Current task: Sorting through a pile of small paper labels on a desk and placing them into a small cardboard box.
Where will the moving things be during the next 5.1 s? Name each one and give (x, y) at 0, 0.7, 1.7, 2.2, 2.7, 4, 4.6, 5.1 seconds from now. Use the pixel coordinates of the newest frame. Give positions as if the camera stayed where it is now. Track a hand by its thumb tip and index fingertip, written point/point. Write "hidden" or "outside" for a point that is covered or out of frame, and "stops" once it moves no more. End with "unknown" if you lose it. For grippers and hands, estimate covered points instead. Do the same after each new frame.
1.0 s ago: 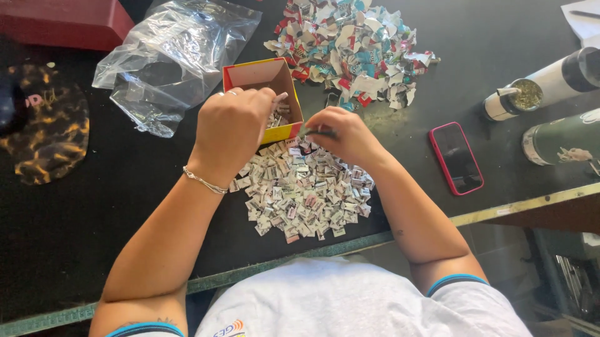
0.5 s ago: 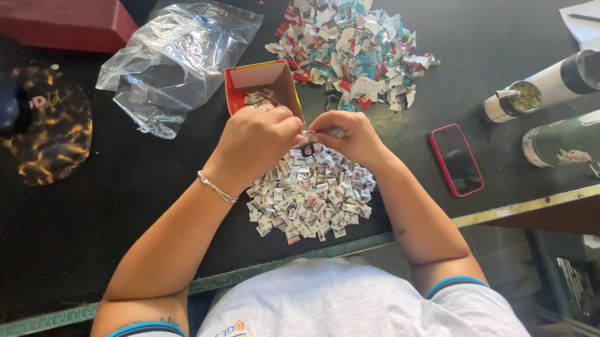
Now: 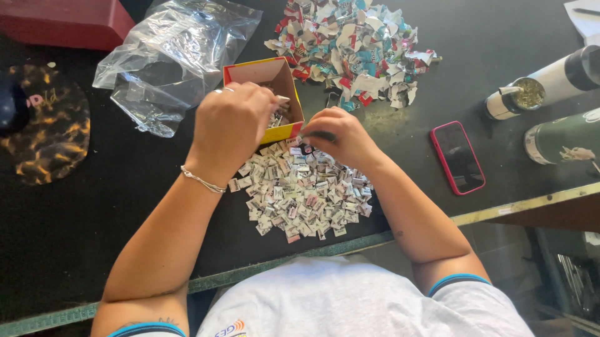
small white paper label: (300, 139) (283, 117) hidden hidden hidden hidden hidden hidden
small white paper label: hidden hidden (298, 142) (312, 132) hidden hidden hidden hidden
small white paper label: hidden hidden hidden hidden hidden (302, 124) (286, 118) hidden
left hand: (273, 106)/(269, 101) (278, 113)/(279, 106) (263, 106)/(272, 97) (302, 140)/(297, 136) (270, 107)/(271, 101) (288, 127)/(286, 129) (283, 117)/(280, 114) (298, 141)/(293, 137)
right hand: (305, 139)/(303, 130) (299, 150)/(298, 142) (303, 156)/(301, 151) (314, 134)/(312, 125) (302, 152)/(300, 143) (308, 138)/(309, 125) (320, 152)/(319, 142) (315, 141)/(315, 131)

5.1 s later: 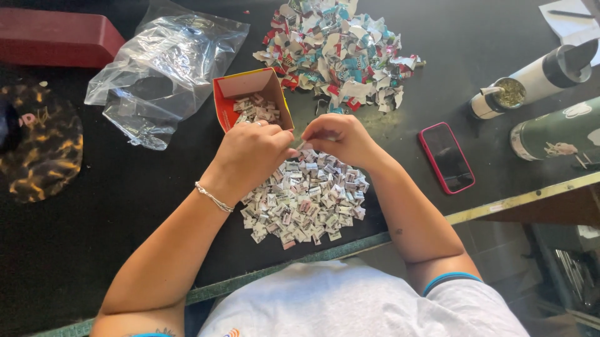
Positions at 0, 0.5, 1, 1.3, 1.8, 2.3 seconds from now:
small white paper label: (298, 143) (269, 102) hidden hidden hidden hidden
small white paper label: hidden hidden (310, 157) (304, 143) (274, 115) hidden
small white paper label: hidden hidden hidden hidden (304, 137) (274, 121)
left hand: (289, 148)/(284, 144) (265, 120)/(258, 117) (266, 121)/(260, 115) (292, 144)/(287, 136) (270, 120)/(264, 117) (270, 120)/(266, 118)
right hand: (306, 147)/(305, 138) (306, 151)/(302, 140) (315, 163)/(311, 155) (304, 150)/(304, 143) (307, 142)/(304, 133) (309, 155)/(310, 148)

